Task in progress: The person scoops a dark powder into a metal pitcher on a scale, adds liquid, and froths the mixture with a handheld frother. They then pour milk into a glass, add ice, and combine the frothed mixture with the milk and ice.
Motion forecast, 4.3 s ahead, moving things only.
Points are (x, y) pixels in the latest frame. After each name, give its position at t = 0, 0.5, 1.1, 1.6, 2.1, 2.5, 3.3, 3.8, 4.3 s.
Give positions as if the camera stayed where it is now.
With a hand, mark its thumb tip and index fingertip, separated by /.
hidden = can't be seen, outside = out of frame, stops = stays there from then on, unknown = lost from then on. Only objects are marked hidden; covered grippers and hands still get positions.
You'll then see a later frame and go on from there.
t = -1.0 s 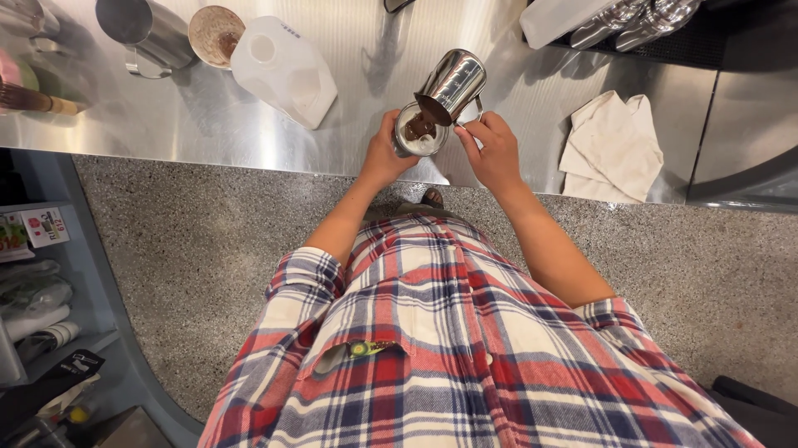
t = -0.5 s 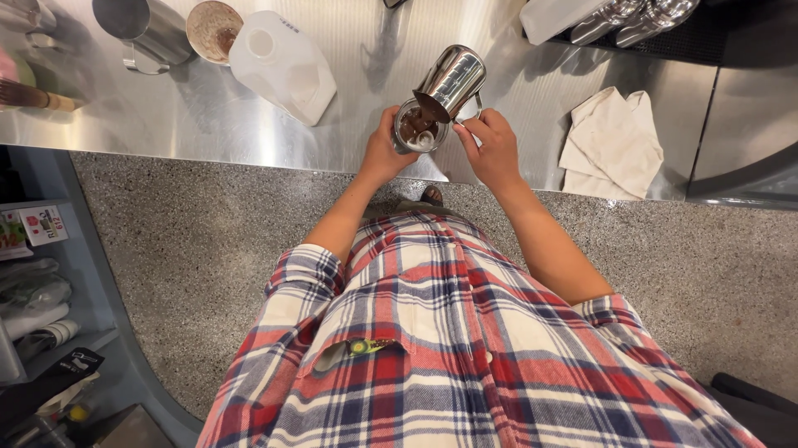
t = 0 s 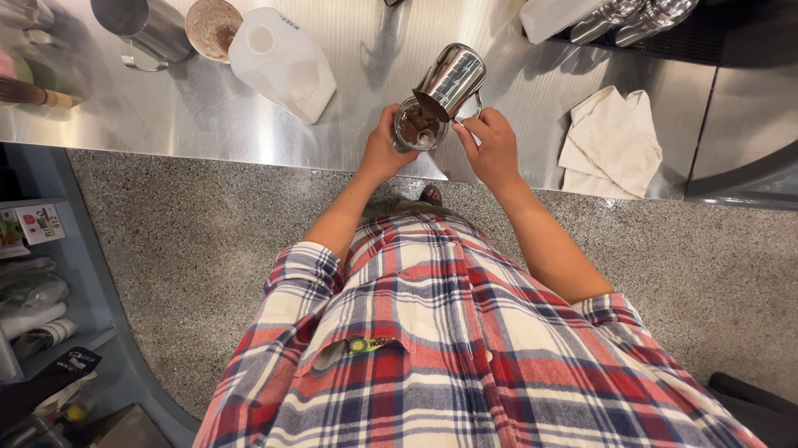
small stainless steel pitcher: (450, 80) (450, 79) (451, 82) (451, 81) (451, 82) (451, 82) (445, 86) (445, 84) (466, 82)
right hand: (455, 128)/(465, 127) (455, 129)/(465, 128) (454, 130)/(464, 128) (454, 130)/(463, 128) (454, 131)/(464, 128) (454, 132)/(464, 129) (452, 133)/(463, 130) (454, 133)/(463, 129) (487, 103)/(483, 127)

